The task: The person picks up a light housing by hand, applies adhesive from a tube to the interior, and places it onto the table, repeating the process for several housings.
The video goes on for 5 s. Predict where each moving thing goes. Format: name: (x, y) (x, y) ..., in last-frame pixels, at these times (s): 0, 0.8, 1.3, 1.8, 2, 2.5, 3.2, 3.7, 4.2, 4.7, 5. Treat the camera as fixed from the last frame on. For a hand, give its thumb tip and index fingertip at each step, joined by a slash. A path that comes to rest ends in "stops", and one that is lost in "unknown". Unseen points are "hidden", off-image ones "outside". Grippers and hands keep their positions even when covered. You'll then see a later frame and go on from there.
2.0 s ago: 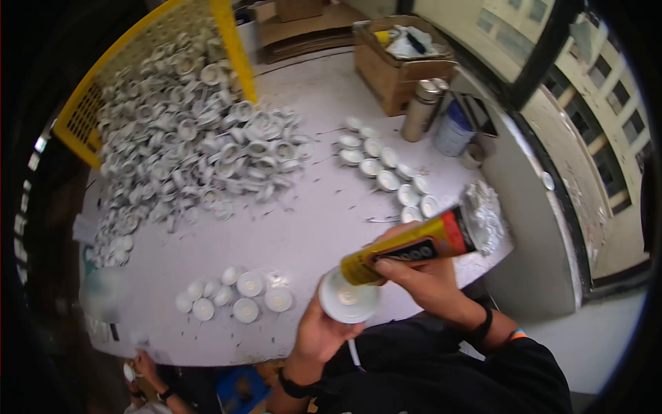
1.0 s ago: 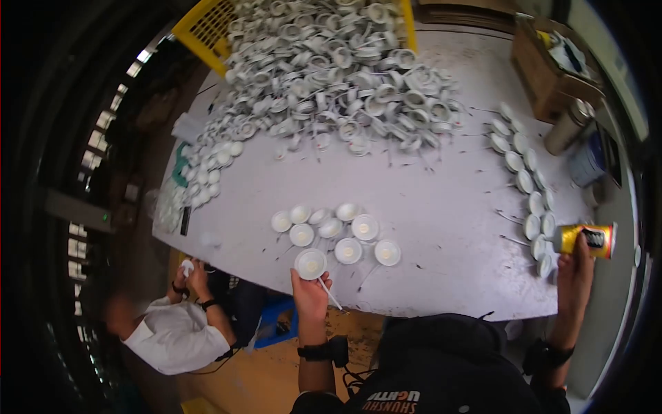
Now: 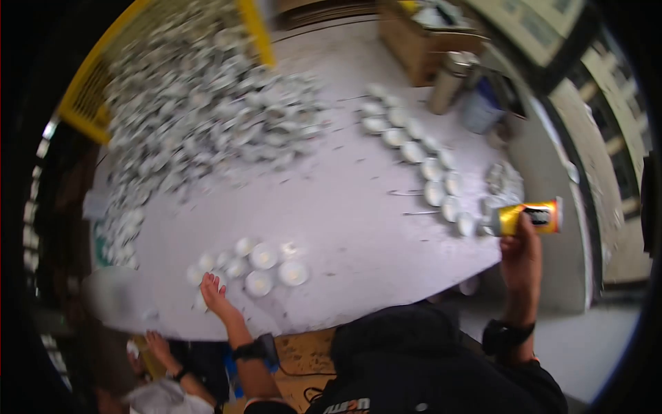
yellow adhesive tube: (528, 218) (568, 226) (561, 212) (517, 198) (493, 197) (481, 252) (476, 259) (472, 268) (468, 272) (477, 220) (497, 222)
white round light housing: (451, 208) (451, 208) (444, 215) (350, 253) (325, 263) (380, 290) (395, 291) (389, 288) (379, 283) (286, 281) (219, 310)
left hand: (211, 280)/(210, 276) (449, 202)/(442, 197) (434, 211)/(429, 206) (350, 249)/(354, 249) (298, 263)/(326, 262) (338, 282)/(367, 261) (359, 284)/(391, 261) (354, 286)/(383, 260) (343, 279)/(373, 258) (260, 288)/(287, 269) (212, 318)/(222, 310)
right hand: (526, 218)/(519, 212) (567, 223)/(560, 221) (560, 208)/(554, 207) (516, 199)/(506, 192) (492, 202)/(478, 189) (449, 269)/(458, 234) (435, 276)/(444, 241) (433, 277)/(438, 248) (433, 308)/(426, 275) (460, 228)/(458, 211) (488, 222)/(485, 213)

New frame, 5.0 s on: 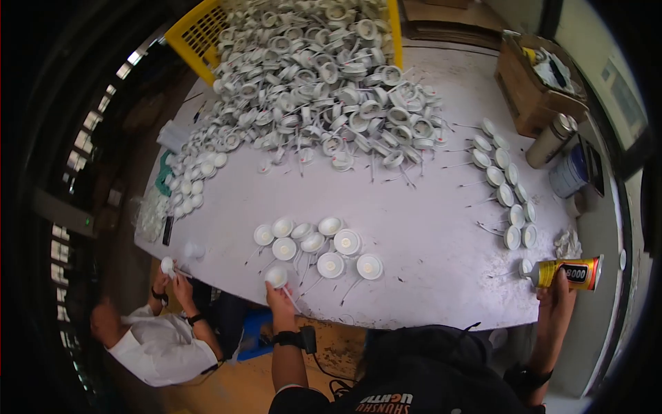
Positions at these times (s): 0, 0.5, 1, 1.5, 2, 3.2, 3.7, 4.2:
yellow adhesive tube: (568, 274) (594, 296) (606, 322) (608, 309) (582, 271) (568, 289) (564, 292) (562, 300)
white round light housing: (525, 267) (525, 267) (528, 267) (525, 273) (480, 279) (503, 297) (507, 298) (502, 290)
left hand: (265, 281)/(277, 277) (327, 247)/(322, 239) (522, 266)/(512, 260) (524, 273)/(516, 273) (476, 268)/(469, 266) (479, 283)/(494, 273) (484, 285)/(499, 275) (477, 279)/(489, 266)
right hand: (562, 272)/(560, 265) (591, 293)/(586, 288) (607, 319)/(603, 315) (607, 305)/(603, 300) (580, 273)/(573, 263) (540, 294)/(552, 269) (536, 296)/(551, 272) (540, 299)/(549, 278)

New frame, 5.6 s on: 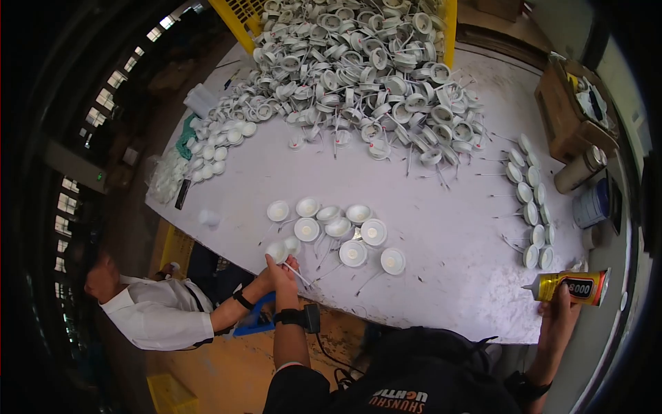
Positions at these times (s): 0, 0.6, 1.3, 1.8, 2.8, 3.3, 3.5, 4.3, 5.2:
yellow adhesive tube: (571, 288) (579, 300) (601, 319) (605, 324) (598, 305) (596, 307) (596, 309) (589, 322) (576, 288)
white round light housing: (277, 253) (291, 251) (291, 251) (291, 251) (291, 251) (291, 251) (291, 251) (291, 251) hidden
white round light housing: (531, 256) (531, 256) (531, 256) (528, 259) (532, 304) (538, 310) (538, 311) (528, 302) (349, 258)
left hand: (266, 254)/(284, 252) (274, 250)/(286, 250) (514, 247)/(513, 244) (529, 254)/(523, 246) (526, 283)/(538, 287) (532, 293)/(541, 290) (533, 293)/(543, 292) (525, 286)/(533, 287) (334, 260)/(351, 257)
right hand: (564, 287)/(565, 276) (574, 299)/(573, 293) (599, 316)/(595, 311) (604, 320)/(599, 316) (580, 306)/(592, 287) (575, 308)/(589, 288) (575, 310)/(590, 289) (570, 330)/(581, 306) (573, 286)/(571, 276)

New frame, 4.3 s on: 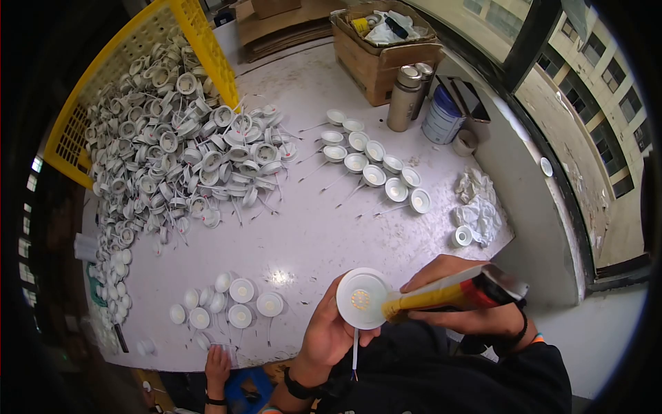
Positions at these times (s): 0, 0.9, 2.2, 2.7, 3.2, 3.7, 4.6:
yellow adhesive tube: (453, 293) (426, 247) (552, 226) (555, 226) (515, 237) (457, 276) (446, 295)
white round light housing: (364, 298) (227, 328) (206, 339) stops
white round light housing: (419, 201) (419, 201) (421, 201) (429, 212) (401, 283) (372, 307) (366, 308)
left hand: (331, 296)/(363, 279) (213, 338)/(227, 326) (416, 200)/(409, 193) (426, 205)/(419, 203) (375, 262)/(406, 261) (332, 299)/(360, 281) (327, 300)/(358, 283)
right hand: (421, 318)/(415, 288) (416, 251)/(414, 235) (547, 224)/(541, 220) (548, 224)/(542, 219) (501, 245)/(494, 232) (418, 295)/(425, 263) (408, 304)/(412, 278)

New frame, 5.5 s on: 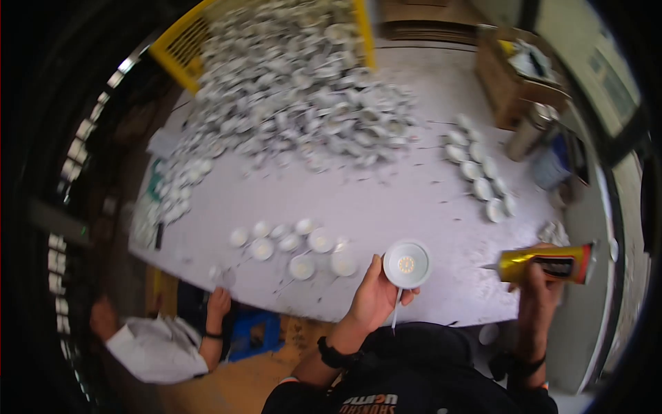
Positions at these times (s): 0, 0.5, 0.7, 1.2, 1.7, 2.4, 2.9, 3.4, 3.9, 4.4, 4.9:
yellow adhesive tube: (545, 264) (537, 261) (542, 261) (576, 257) (581, 245) (570, 250) (552, 270) (547, 273) (538, 283) (541, 289) (531, 263)
white round light housing: (407, 264) (257, 276) (258, 271) stops
white round light housing: (470, 170) (470, 170) (470, 170) (470, 170) (467, 173) (442, 215) (471, 278) (470, 281) (476, 281) (464, 276) (468, 276)
left hand: (378, 257)/(407, 255) (247, 277)/(258, 276) (249, 271)/(254, 271) (420, 189)/(420, 191) (463, 174)/(451, 174) (430, 210)/(446, 215) (448, 260)/(470, 254) (445, 268)/(470, 259) (453, 268)/(475, 261) (441, 264)/(465, 257) (444, 259)/(476, 262)
right hand: (533, 264)/(535, 249) (530, 261)/(530, 253) (536, 258)/(533, 251) (571, 253)/(565, 249) (577, 242)/(573, 241) (566, 248)/(561, 239) (524, 272)/(536, 250) (516, 276)/(528, 253) (505, 286)/(526, 258) (514, 290)/(524, 265) (503, 275)/(513, 254)

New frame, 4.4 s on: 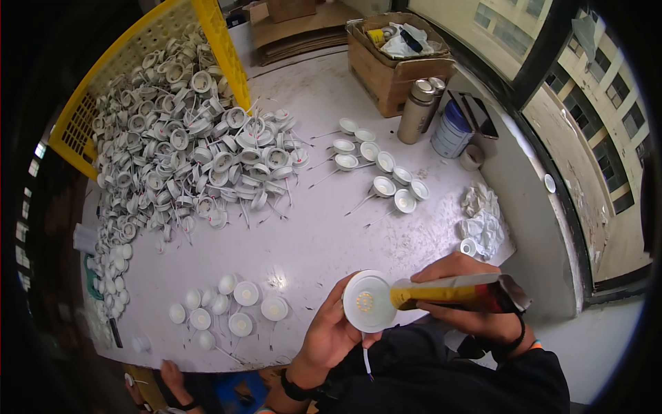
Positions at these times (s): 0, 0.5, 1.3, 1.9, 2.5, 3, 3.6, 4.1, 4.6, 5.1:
yellow adhesive tube: (458, 294) (436, 270) (440, 249) (462, 239) (521, 217) (518, 210) (459, 239) (426, 299) (425, 301) (414, 314)
white round light housing: (370, 301) (373, 301) (196, 354) (194, 343) stops
white round light housing: (384, 186) (384, 186) (384, 186) (384, 186) (384, 186) (372, 192) (296, 294) (316, 326) (340, 326) (343, 330)
left hand: (339, 300)/(368, 279) (340, 294)/(379, 282) (189, 359)/(199, 352) (189, 344)/(190, 345) (368, 191)/(361, 190) (366, 192)/(359, 196) (287, 291)/(303, 287) (288, 318)/(324, 302) (301, 323)/(329, 298) (311, 327)/(332, 299)
right hand: (426, 304)/(426, 278) (404, 296)/(410, 269) (429, 251)/(428, 240) (447, 245)/(444, 235) (515, 219)/(510, 215) (512, 209)/(506, 206) (454, 240)/(446, 228) (397, 314)/(402, 284) (382, 321)/(392, 285) (373, 328)/(377, 297)

